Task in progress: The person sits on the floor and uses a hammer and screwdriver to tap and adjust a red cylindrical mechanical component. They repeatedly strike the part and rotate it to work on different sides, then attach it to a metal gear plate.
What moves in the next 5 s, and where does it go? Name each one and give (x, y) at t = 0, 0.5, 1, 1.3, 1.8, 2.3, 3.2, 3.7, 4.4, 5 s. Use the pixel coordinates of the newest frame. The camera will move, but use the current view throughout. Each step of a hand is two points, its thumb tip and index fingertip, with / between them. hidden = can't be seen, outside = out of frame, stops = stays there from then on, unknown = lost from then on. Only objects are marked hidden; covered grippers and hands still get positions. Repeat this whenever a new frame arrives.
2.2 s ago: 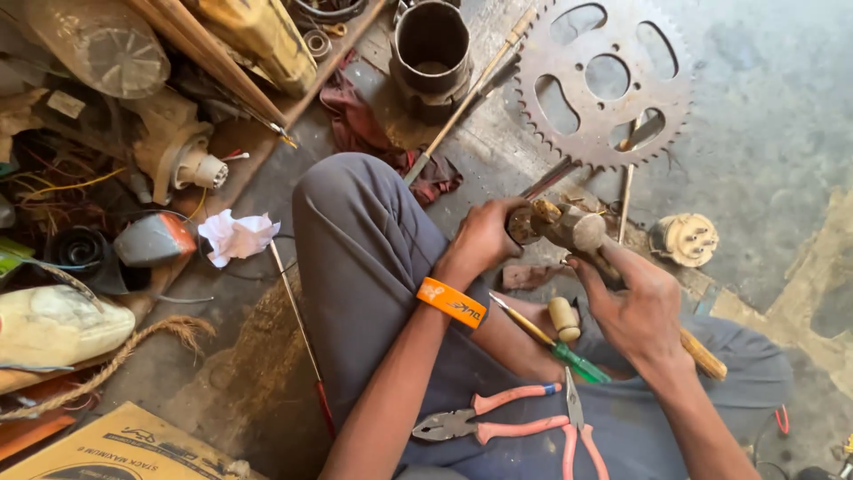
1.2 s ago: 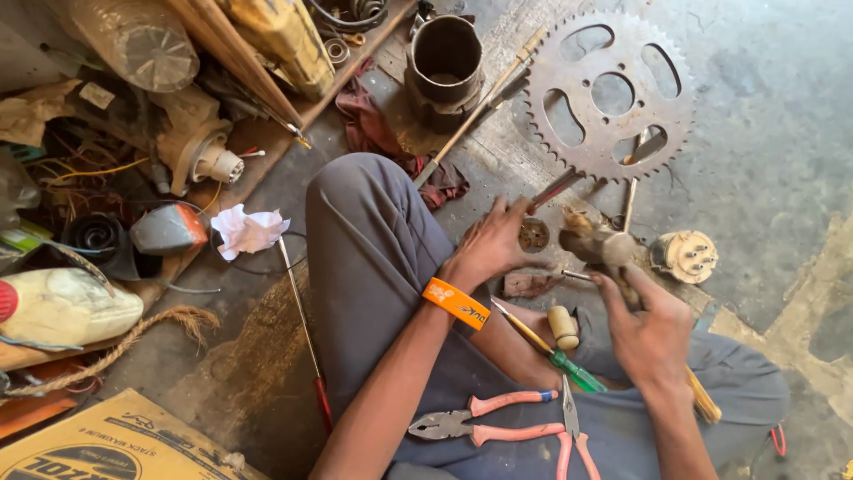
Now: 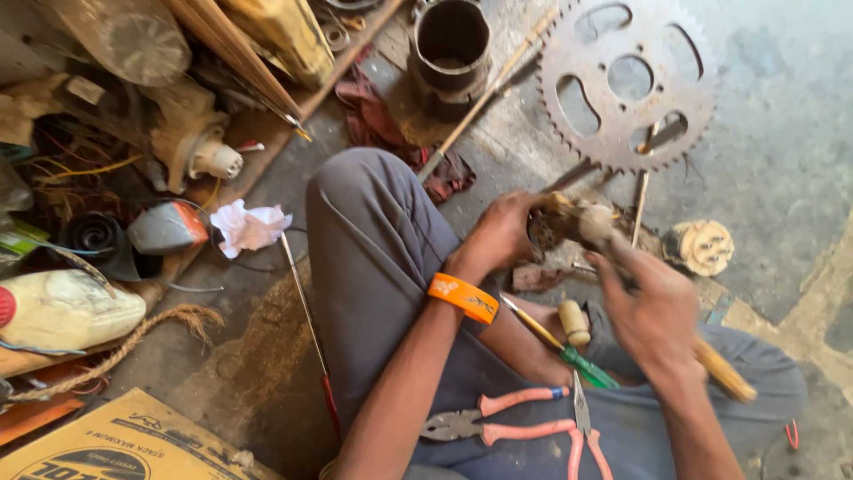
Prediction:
hammer with wooden handle: (626, 267) (639, 280) (632, 295) (627, 290) (626, 287) (627, 292) (670, 300) (697, 297) (692, 314) (644, 316)
red cylindrical motor: (544, 229) (541, 237) (532, 240) (529, 236) (524, 232) (507, 230) (561, 247) (569, 249) (567, 250) (560, 248)
left hand: (533, 248)/(547, 200) (536, 257)/(543, 214) (541, 257)/(546, 214) (537, 266)/(542, 211) (515, 249)/(526, 209) (511, 252)/(515, 213) (562, 263)/(563, 227) stops
right hand: (594, 256)/(611, 231) (610, 271)/(632, 249) (604, 262)/(612, 250) (602, 267)/(615, 252) (600, 265)/(613, 252) (600, 265)/(615, 255) (623, 286)/(636, 255) (656, 281)/(668, 260) (653, 291)/(667, 274) (634, 287)/(647, 267)

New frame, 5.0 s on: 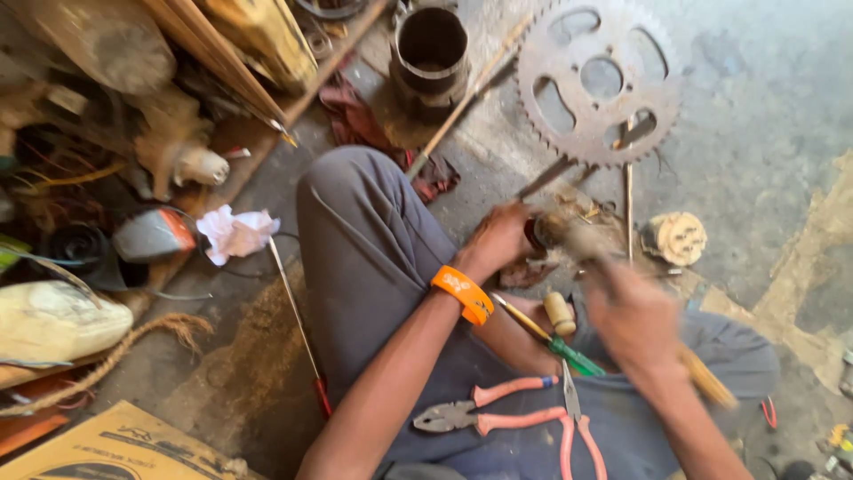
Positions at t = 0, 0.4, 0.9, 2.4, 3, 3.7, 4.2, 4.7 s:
hammer with wooden handle: (620, 293) (653, 295) (615, 258) (650, 221) stops
red cylindrical motor: (540, 233) (544, 237) (534, 239) (544, 251) (547, 250) (573, 232) (540, 205) (574, 240)
left hand: (543, 247)/(543, 217) (528, 241)/(536, 207) (535, 252)/(537, 237) (539, 197)/(532, 237) (523, 207)/(536, 210) (596, 295)/(583, 160) (528, 201)/(532, 169) (535, 216)/(596, 207)
right hand: (610, 266)/(621, 247) (625, 263)/(615, 257) (585, 239)/(593, 223) (591, 280)/(559, 261) (611, 266)/(543, 285) (618, 273)/(534, 273) (614, 347)/(600, 331) (552, 471)/(585, 437)

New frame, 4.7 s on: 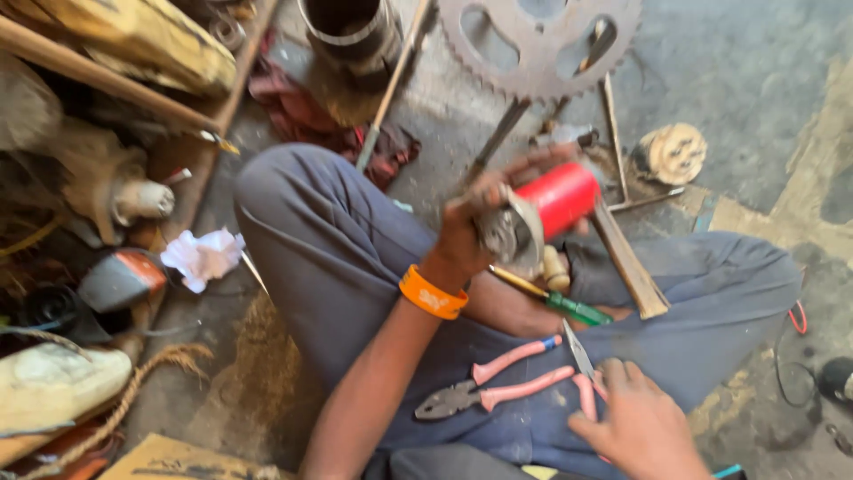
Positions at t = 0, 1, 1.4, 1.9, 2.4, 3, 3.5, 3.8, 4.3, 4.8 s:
red cylindrical motor: (546, 207) (570, 261) (526, 206) (499, 193) (519, 206) (506, 195) (519, 182) (457, 133) (543, 184) (576, 176)
metal gear plate: (540, 16) (540, 16) (540, 16) (540, 16) (540, 16) (540, 16) (540, 16) outside (562, 126) (544, 138)
pink-handled needle-nose pliers: (588, 377) (632, 361) (574, 260) hidden hidden (540, 239) stops
left hand: (493, 193)/(569, 156) (546, 271)/(601, 235) (550, 251)/(546, 179) (537, 237)/(503, 162) (530, 247)/(551, 141) (522, 234)/(499, 137) (520, 244)/(494, 126) (453, 187)/(417, 77) (542, 259)/(527, 134) (572, 240)/(590, 106)
right hand: (581, 419)/(611, 380) (632, 388)/(612, 341) (577, 268)/(573, 245) (534, 197)/(509, 186) (528, 201)/(511, 178) (593, 185)/(563, 179) (648, 115)/(606, 108) (599, 59)/(582, 66) (609, 179)/(598, 183) (627, 191)/(610, 180)

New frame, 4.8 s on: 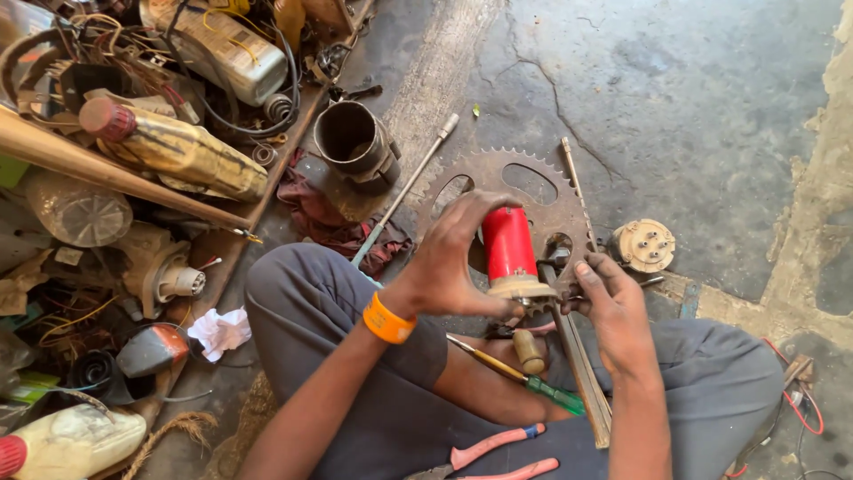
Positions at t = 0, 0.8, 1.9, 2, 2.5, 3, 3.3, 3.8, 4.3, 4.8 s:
red cylindrical motor: (510, 249) (498, 234) (492, 214) (491, 218) (495, 222) (496, 208) (493, 214) (501, 215) (486, 200) (502, 207)
metal gear plate: (504, 224) (519, 234) (523, 223) (522, 225) (518, 218) stops
left hand: (518, 305)/(511, 195) (495, 305)/(490, 189) (484, 223)/(473, 196) (479, 222)/(473, 196) (479, 256)/(455, 184) (484, 174)/(506, 143) (471, 138)/(519, 145) (495, 169)/(503, 137) (471, 137)/(513, 134) (490, 143)/(517, 135)
right hand: (581, 267)/(569, 258) (586, 259)/(582, 242) (579, 217)/(578, 199) (578, 217)/(578, 198) (519, 245)/(514, 182) (502, 239)/(524, 194) (498, 252)/(525, 213) (503, 249)/(527, 203) (621, 225)/(583, 219) (780, 264)/(701, 248)

